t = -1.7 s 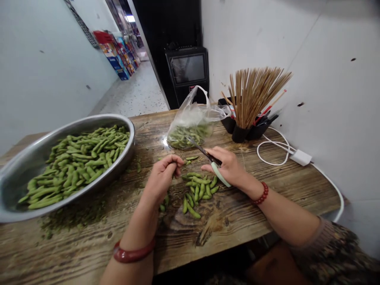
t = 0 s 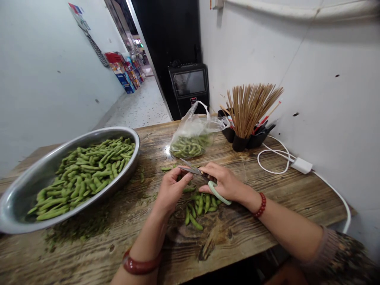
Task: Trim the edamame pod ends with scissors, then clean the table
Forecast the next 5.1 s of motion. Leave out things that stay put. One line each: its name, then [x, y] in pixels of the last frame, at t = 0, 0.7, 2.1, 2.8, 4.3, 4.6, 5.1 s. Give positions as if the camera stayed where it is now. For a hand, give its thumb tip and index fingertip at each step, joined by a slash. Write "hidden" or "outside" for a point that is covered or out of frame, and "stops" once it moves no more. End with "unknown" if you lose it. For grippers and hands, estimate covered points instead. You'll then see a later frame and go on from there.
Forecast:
scissors with pale green handle: [205, 176] [205, 173] [210, 169] [210, 167] [204, 177] [206, 174] [205, 174]
handful of green edamame pods: [180, 176] [178, 171] [175, 181] [178, 179] [178, 178] [177, 175] [175, 174]
left hand: [193, 174]/[194, 172] [184, 168]/[179, 167] [182, 172]/[181, 171] [192, 180]/[191, 180] [192, 176]/[191, 174] [190, 173]/[188, 172] [185, 171]/[181, 168]
right hand: [201, 192]/[197, 174] [200, 190]/[196, 168] [203, 181]/[202, 165] [203, 181]/[202, 165] [200, 196]/[196, 176] [201, 189]/[198, 174] [200, 193]/[196, 169]

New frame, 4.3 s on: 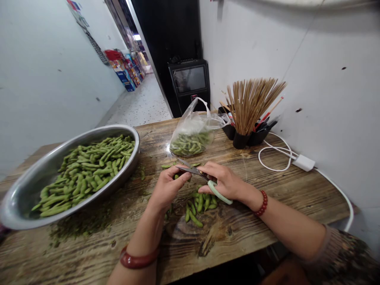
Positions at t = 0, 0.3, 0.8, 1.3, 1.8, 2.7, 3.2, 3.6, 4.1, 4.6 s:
scissors with pale green handle: [204, 175] [205, 171] [205, 171] [206, 166] [204, 173] [204, 173] [204, 174] [212, 163] stops
handful of green edamame pods: [177, 176] [177, 173] [174, 172] [175, 171] [173, 173] [174, 174] [176, 177] [177, 181] [184, 178] [190, 176]
left hand: [191, 174]/[191, 172] [189, 171]/[187, 170] [184, 168]/[180, 165] [185, 168]/[181, 167] [187, 170]/[182, 168] [188, 170]/[183, 168] [183, 168]/[178, 168] [184, 165]/[180, 173] [207, 186]/[210, 183] [199, 178]/[197, 178]
right hand: [200, 193]/[195, 174] [200, 187]/[198, 172] [200, 191]/[195, 167] [200, 186]/[198, 163] [199, 191]/[195, 169] [199, 190]/[196, 171] [200, 188]/[198, 172] [203, 174]/[203, 159] [203, 176]/[201, 162] [202, 177]/[201, 162]

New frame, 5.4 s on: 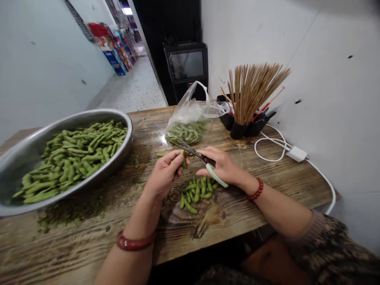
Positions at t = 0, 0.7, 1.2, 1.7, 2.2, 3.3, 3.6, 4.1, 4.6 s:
scissors with pale green handle: [202, 158] [203, 161] [203, 161] [203, 160] [201, 161] [201, 162] [206, 156] [209, 151] [205, 155]
handful of green edamame pods: [183, 159] [184, 165] [180, 160] [172, 160] [172, 161] [174, 163] [171, 163] [142, 165] [136, 161]
left hand: [187, 156]/[189, 158] [190, 159]/[190, 163] [188, 158]/[189, 159] [176, 153]/[174, 151] [180, 155]/[175, 152] [181, 156]/[178, 152] [173, 153]/[171, 150] [150, 149]/[149, 148] [143, 162]/[137, 160]
right hand: [197, 176]/[195, 155] [196, 179]/[194, 161] [197, 174]/[195, 160] [197, 176]/[193, 154] [197, 176]/[193, 154] [197, 177]/[193, 160] [199, 169]/[198, 152] [201, 163]/[202, 149] [201, 166]/[199, 152]

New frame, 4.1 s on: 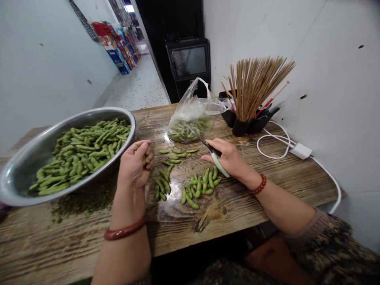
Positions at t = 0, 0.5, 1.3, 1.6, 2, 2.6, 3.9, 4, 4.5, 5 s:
scissors with pale green handle: [210, 147] [206, 151] [207, 151] [206, 152] [207, 151] [206, 152] [205, 153] [205, 154] [202, 159] [201, 160]
handful of green edamame pods: [144, 161] [139, 157] [151, 153] [171, 160] [156, 153] hidden [170, 158] [170, 158] [172, 157] [174, 159]
left hand: [152, 145]/[151, 144] [146, 158]/[140, 156] [163, 151]/[161, 151] [182, 154]/[180, 151] [168, 151]/[166, 148] [174, 156]/[179, 151] [183, 154]/[178, 152] [184, 153]/[180, 151] [187, 155]/[185, 152] [190, 157]/[187, 158]
right hand: [202, 159]/[202, 146] [201, 162]/[200, 148] [201, 162]/[200, 149] [200, 164]/[199, 149] [201, 161]/[200, 149] [200, 164]/[199, 151] [199, 166]/[197, 150] [198, 169]/[196, 150] [197, 175]/[192, 154] [196, 176]/[194, 160]

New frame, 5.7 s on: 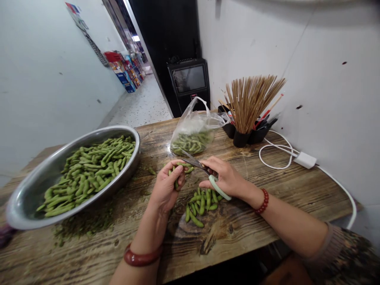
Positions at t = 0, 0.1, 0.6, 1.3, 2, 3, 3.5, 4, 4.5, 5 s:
left hand: [185, 167]/[184, 165] [185, 167]/[183, 164] [185, 167]/[183, 164] [181, 166]/[181, 166] [184, 173]/[186, 170] [187, 168]/[184, 168] [189, 169]/[188, 166] [191, 170]/[190, 168] [191, 171]/[191, 170] [184, 166]/[181, 165]

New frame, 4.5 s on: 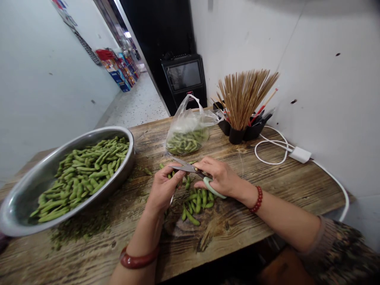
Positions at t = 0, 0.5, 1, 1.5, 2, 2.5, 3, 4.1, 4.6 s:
scissors with pale green handle: [199, 172] [202, 164] [199, 170] [199, 170] [200, 171] [203, 164] [202, 166] [202, 167] [200, 171]
left hand: [186, 171]/[185, 170] [178, 166]/[175, 165] [180, 167]/[176, 166] [182, 169]/[178, 168] [178, 168]/[176, 165] [181, 170]/[180, 173] [187, 183]/[187, 184] [180, 169]/[179, 167] [182, 170]/[177, 169]
right hand: [196, 187]/[191, 169] [196, 181]/[195, 161] [194, 191]/[191, 166] [194, 191]/[191, 167] [194, 185]/[191, 169] [196, 178]/[196, 163] [196, 178]/[195, 164] [196, 181]/[193, 165] [195, 190]/[192, 169]

